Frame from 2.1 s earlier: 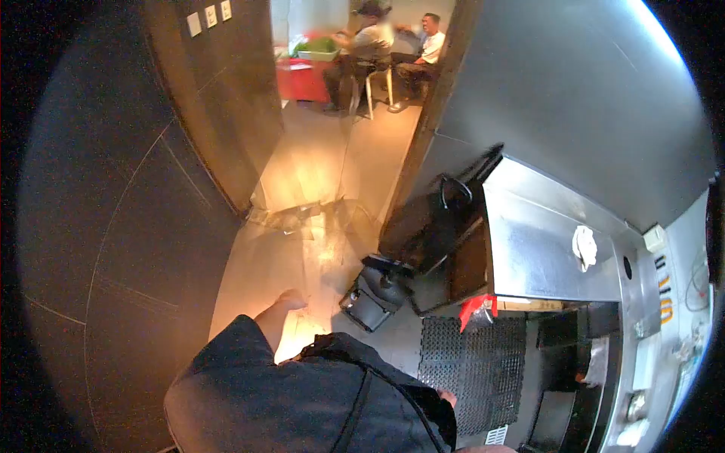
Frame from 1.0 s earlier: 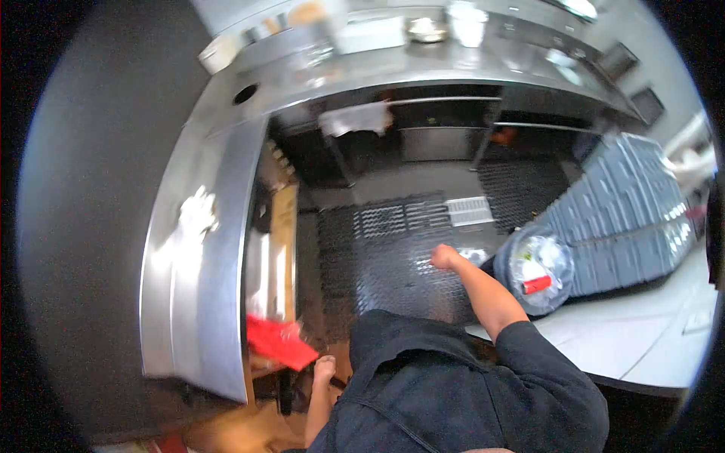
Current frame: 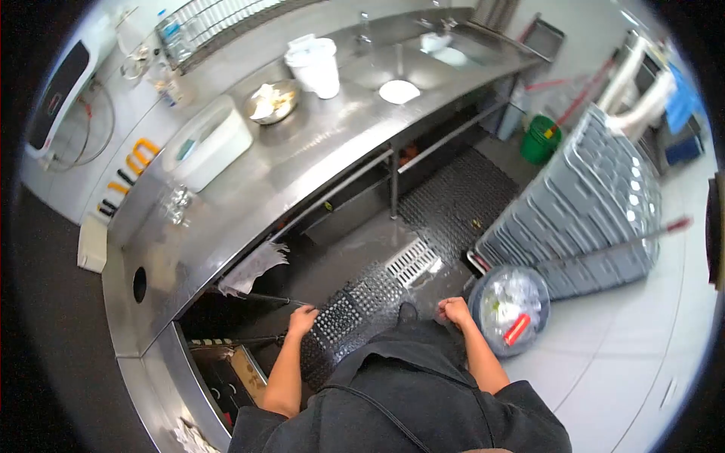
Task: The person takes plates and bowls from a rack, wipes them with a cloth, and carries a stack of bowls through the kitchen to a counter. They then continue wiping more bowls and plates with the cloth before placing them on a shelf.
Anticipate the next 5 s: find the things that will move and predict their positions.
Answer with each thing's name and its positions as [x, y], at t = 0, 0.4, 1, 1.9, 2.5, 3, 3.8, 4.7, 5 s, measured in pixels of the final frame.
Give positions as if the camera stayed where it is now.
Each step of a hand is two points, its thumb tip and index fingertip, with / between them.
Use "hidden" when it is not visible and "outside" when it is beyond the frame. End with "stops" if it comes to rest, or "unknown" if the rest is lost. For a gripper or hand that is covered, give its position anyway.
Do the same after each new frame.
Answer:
shallow white plate: hidden hidden hidden [654, 115] [654, 115] [654, 115] [651, 110] [649, 133] [644, 136]
left hand: [316, 311]/[311, 307] [350, 242]/[346, 236] [413, 142]/[414, 140] [519, 59]/[521, 66] [598, 61]/[595, 64] [609, 76]/[604, 70] [601, 73]/[604, 71] [605, 74]/[608, 72] [608, 74]/[610, 72]
right hand: [441, 304]/[437, 306] [437, 216]/[438, 219] [460, 171]/[460, 176] [545, 75]/[544, 77] [586, 78]/[586, 79] [629, 64]/[630, 66] [644, 96]/[650, 99] [653, 137]/[659, 138] [643, 137]/[652, 145]

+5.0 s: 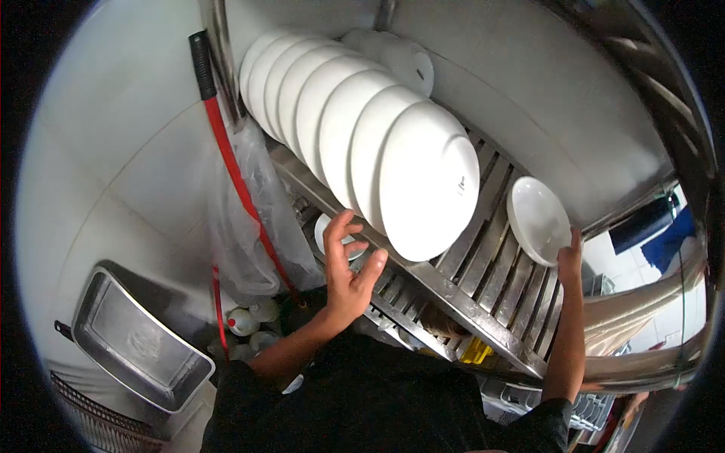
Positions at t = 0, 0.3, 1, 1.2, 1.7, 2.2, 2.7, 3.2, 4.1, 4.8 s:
shallow white plate: [538, 221] [527, 230] stops
white bowl: [409, 68] [409, 68] [392, 56] [431, 59] [544, 155] [548, 215] [544, 217] [533, 223] stops
white bowl: [383, 50] [383, 50] [383, 50] [383, 50] [383, 50] [383, 50] [383, 50] [361, 44] [434, 73] [564, 207]
left hand: [381, 255]/[351, 215] [373, 266]/[339, 227] [298, 287]/[271, 272] [296, 277]/[270, 261] [316, 250]/[298, 226] [321, 227]/[306, 203] [309, 232]/[294, 210] [287, 271]/[268, 256] [287, 275]/[272, 263] [319, 224]/[306, 202]
right hand: [561, 252]/[570, 230] [543, 152]/[554, 126] [398, 66]/[400, 47] [443, 80]/[449, 64] [570, 163]/[571, 157] [574, 230]/[580, 215] [570, 230]/[574, 220] [361, 39]/[361, 33] [455, 53]/[464, 53] [592, 221]/[594, 214]

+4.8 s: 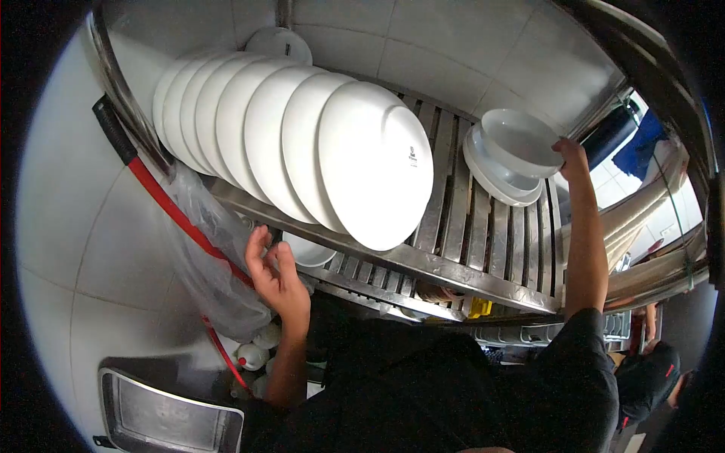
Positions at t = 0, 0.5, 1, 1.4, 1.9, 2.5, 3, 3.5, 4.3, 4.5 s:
white bowl: [505, 170] [505, 170] [505, 170] [505, 170] [505, 170] [505, 170] [505, 170] [505, 170] [497, 207] [504, 211]
white bowl: [522, 142] [517, 150] [504, 153] [504, 153] [504, 153] [504, 153] [504, 153] [504, 153] [502, 193] [511, 199]
white bowl: [279, 48] [279, 48] [279, 48] [296, 47] [314, 48] [473, 66] [529, 147] [513, 143] [518, 172] [531, 179]
left hand: [280, 247]/[259, 230] [239, 199]/[224, 187] [244, 199]/[222, 188] [245, 199]/[224, 189] unknown
right hand: [555, 147]/[554, 139] [545, 154]/[546, 149] [291, 23]/[281, 17] [264, 68]/[236, 50] [336, 46]/[312, 33] [487, 95]/[496, 64] [531, 177]/[529, 155] [562, 157]/[556, 159] [570, 179]/[551, 172] [583, 207]/[571, 199]

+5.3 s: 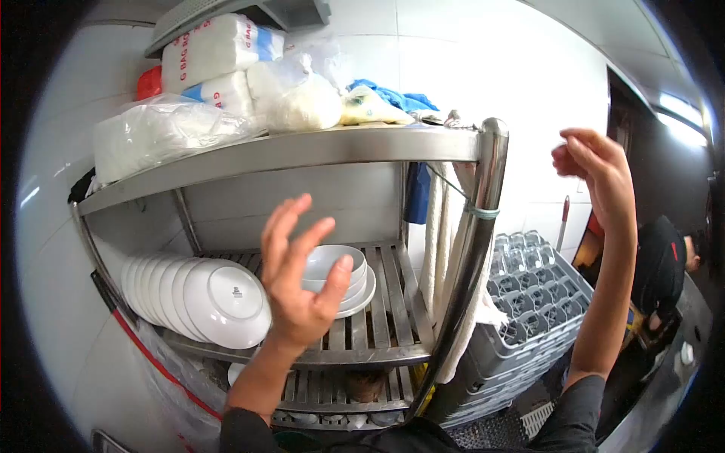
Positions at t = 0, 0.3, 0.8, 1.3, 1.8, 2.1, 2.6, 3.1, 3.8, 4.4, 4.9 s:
white bowl: [330, 265] [330, 265] [330, 265] [330, 265] [330, 265] [330, 265] [333, 268] [335, 270] [372, 305] [373, 329] [351, 355]
blue cloth: [393, 99] [393, 99] [393, 99] [393, 99] [393, 99] [377, 96] [581, 136] [532, 357] [419, 315] [431, 394] [419, 359]
left hand: [336, 258]/[326, 220] [341, 229]/[338, 177] [440, 157]/[436, 122] [409, 142]/[401, 116] [454, 151]/[438, 125] [456, 153]/[435, 125] [447, 191]/[448, 161] [358, 286]/[341, 275] [370, 335]/[352, 331] [375, 388]/[363, 376] [323, 346]/[335, 341]
right hand: [572, 138]/[560, 134] [533, 80]/[523, 74] [526, 128]/[513, 119] [514, 121]/[515, 119] [406, 74]/[409, 74] [400, 88]/[402, 87] [589, 140]/[581, 135] [544, 351]/[534, 343] [383, 292]/[391, 270] [440, 356]/[424, 353] [405, 354]/[420, 330]

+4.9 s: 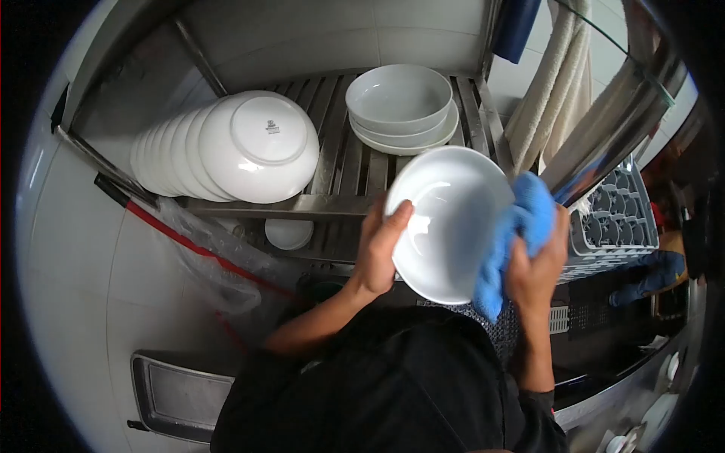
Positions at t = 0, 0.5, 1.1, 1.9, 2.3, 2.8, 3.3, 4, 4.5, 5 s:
white bowl: [399, 99] [399, 99] [399, 99] [374, 92] [390, 85] [476, 81] [440, 111] [486, 155] [498, 162] [472, 57]
white bowl: [450, 224] [445, 183] [482, 103] [468, 80] stops
blue cloth: [515, 236] [467, 240] [475, 209] [469, 137] [463, 120] [368, 161] [486, 195] [467, 194] [461, 187] [503, 274]
left hand: [406, 204]/[418, 193] [398, 128]/[427, 138] [454, 67]/[444, 75] [396, 132]/[386, 118] [420, 108]/[400, 105] [486, 167]/[468, 150] [417, 137]/[375, 84] [402, 138]/[412, 126] [419, 110]/[432, 116] [425, 32]/[419, 39]
right hand: [513, 230]/[536, 202] [469, 288]/[459, 260] [479, 171]/[477, 158] [462, 76]/[456, 78] [486, 80]/[480, 79] [470, 135]/[464, 117] [495, 152]/[485, 153] [407, 184]/[421, 154] [438, 162]/[435, 142] [547, 267]/[554, 244]

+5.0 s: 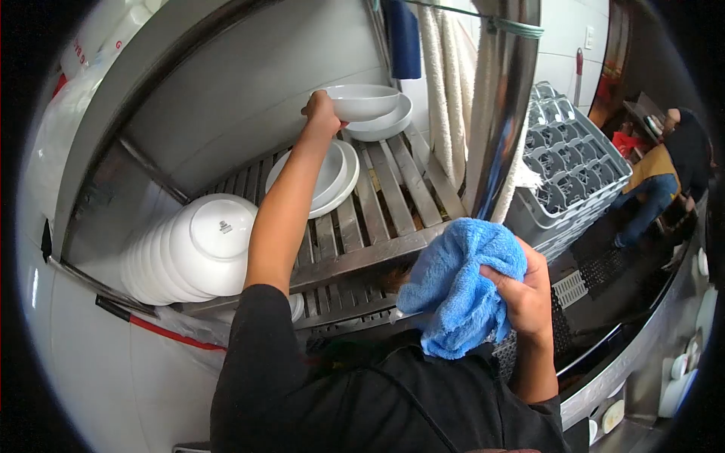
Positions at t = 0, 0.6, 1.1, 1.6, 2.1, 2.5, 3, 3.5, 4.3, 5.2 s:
white bowl: [321, 173] [321, 173] [321, 173] [304, 174] [308, 157] [337, 156] [353, 160] [347, 180] [372, 185] [362, 100]
white bowl: [358, 102] [376, 106] [369, 105] [276, 127] stops
blue cloth: [462, 285] [496, 290] [483, 292] [432, 266] [387, 206] [377, 206] [402, 263] [423, 236] [397, 241] [481, 284]
left hand: [321, 92]/[321, 99] [338, 103]/[336, 104] [341, 112]/[339, 114] [349, 196]/[327, 195] [326, 160]/[310, 166] [327, 193]/[308, 205] [380, 229]/[356, 226] [278, 191]/[302, 176] [312, 166]/[318, 167] [335, 86]/[321, 97]
right hand: [479, 270]/[479, 245] [508, 276]/[511, 253] [498, 277]/[499, 256] [451, 229]/[442, 214] [388, 148]/[386, 143] [363, 102]/[330, 113] [411, 171]/[387, 166] [446, 145]/[412, 156] [336, 227]/[338, 215] [490, 273]/[489, 259]

